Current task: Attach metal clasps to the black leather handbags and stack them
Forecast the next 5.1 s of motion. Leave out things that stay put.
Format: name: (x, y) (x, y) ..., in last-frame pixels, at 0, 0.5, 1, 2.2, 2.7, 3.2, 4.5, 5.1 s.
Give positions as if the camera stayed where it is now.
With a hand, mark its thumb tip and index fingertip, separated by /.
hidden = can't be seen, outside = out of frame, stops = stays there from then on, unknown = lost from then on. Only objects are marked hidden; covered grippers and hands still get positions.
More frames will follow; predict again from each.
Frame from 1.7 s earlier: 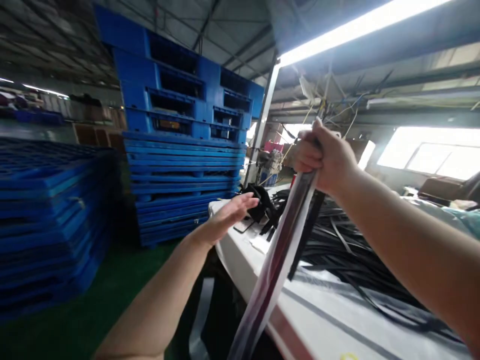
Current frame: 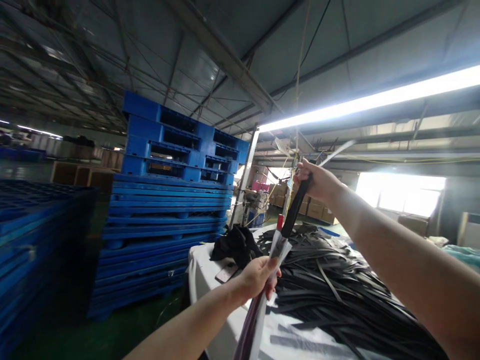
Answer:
clear plastic sleeves: (259, 300) (266, 287) (271, 282) (333, 255) outside outside outside outside
black leather straps: (285, 230) (294, 218) (289, 223) (356, 242) outside outside stops
clear plastic sleeve: hidden hidden hidden hidden hidden hidden outside (325, 348)
left hand: (277, 254)/(278, 273) (285, 241)/(285, 259) (290, 226)/(293, 244) (270, 326)/(263, 319) unknown
right hand: (300, 161)/(302, 166) (312, 159)/(306, 165) (312, 165)/(307, 164) unknown

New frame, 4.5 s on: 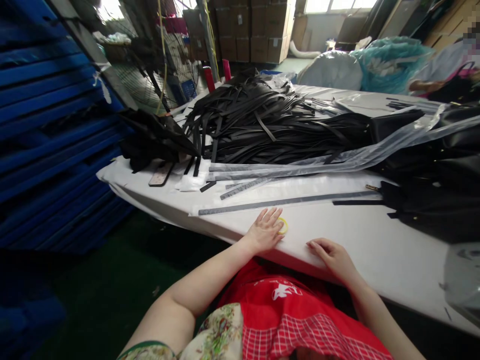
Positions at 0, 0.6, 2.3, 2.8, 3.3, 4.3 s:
clear plastic sleeve: (285, 184) (258, 183) (265, 228) (61, 264) outside (213, 240)
left hand: (282, 238)/(283, 226) (243, 199)/(241, 200) (202, 233)/(211, 217) unknown
right hand: (312, 245)/(307, 247) (312, 243)/(309, 245) (321, 217)/(316, 216) (217, 169)/(222, 179) (157, 280)/(157, 263) (281, 185)/(280, 186)

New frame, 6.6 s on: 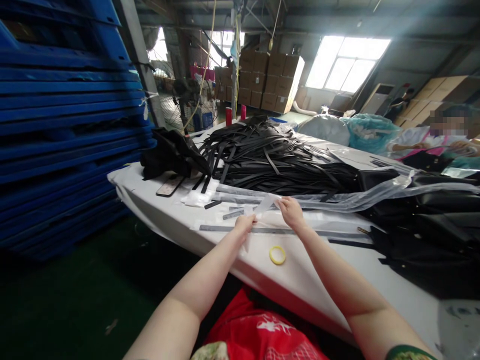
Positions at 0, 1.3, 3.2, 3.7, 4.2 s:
clear plastic sleeve: (246, 240) (247, 226) hidden (175, 286) (193, 263)
clear plastic sleeve: (268, 205) (275, 222) hidden (175, 286) (193, 263)
left hand: (260, 215)/(259, 221) (254, 197)/(251, 200) unknown
right hand: (278, 203)/(274, 207) (288, 239)/(284, 232) unknown

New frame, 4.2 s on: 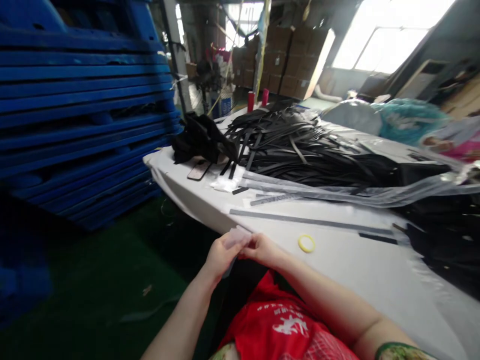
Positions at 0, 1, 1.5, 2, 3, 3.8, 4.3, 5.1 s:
clear plastic sleeve: (235, 240) hidden hidden (193, 253) (208, 264) (210, 249) (222, 254) (222, 256)
clear plastic sleeve: (235, 240) hidden hidden (193, 253) (208, 264) (210, 249) (222, 254) (222, 256)
black leather straps: hidden (280, 163) (274, 150) (265, 163) (242, 199) (231, 203) (255, 221) (256, 223)
right hand: (238, 252)/(238, 254) (280, 154)/(277, 156) (278, 137)/(268, 143) unknown

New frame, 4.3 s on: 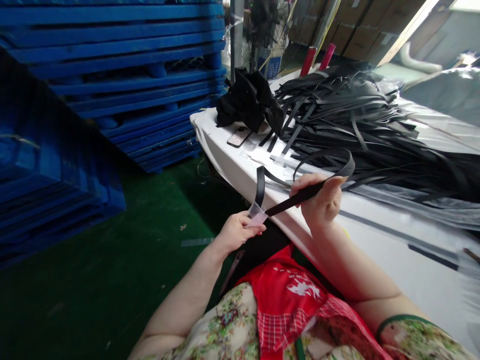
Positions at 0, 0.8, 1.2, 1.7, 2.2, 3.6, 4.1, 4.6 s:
clear plastic sleeve: (255, 218) (256, 220) (256, 230) (256, 224) (256, 219) hidden hidden (269, 229)
clear plastic sleeve: (255, 218) (256, 220) (256, 230) (256, 224) (256, 219) hidden hidden hidden
black leather straps: (300, 197) (300, 199) (272, 181) (285, 173) (284, 186) (296, 183) (298, 179) (307, 179)
right hand: (340, 178)/(294, 189) (327, 187)/(291, 198) (267, 196)/(257, 191) (272, 193)/(258, 191) (273, 185)/(263, 199) (275, 185)/(270, 193) (276, 183)/(268, 192) (308, 163)/(292, 175)

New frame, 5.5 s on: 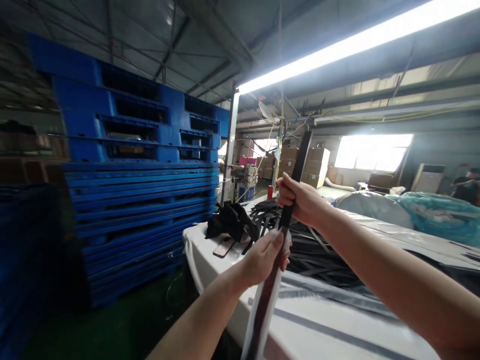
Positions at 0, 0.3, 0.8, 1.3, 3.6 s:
clear plastic sleeve: (264, 300) (272, 291) (285, 296) (291, 313) (377, 264)
clear plastic sleeve: (264, 300) (272, 291) (285, 296) (291, 313) (377, 264)
black leather straps: (287, 212) (298, 206) (305, 219) (304, 258) (382, 262)
left hand: (285, 231)/(288, 247) (294, 221)/(295, 239) (315, 207)/(313, 229) (321, 210)/(320, 231) (317, 291)/(312, 272)
right hand: (281, 180)/(277, 190) (293, 158)/(287, 168) (317, 144)/(303, 149) (319, 162)/(308, 174) (444, 260)/(449, 269)

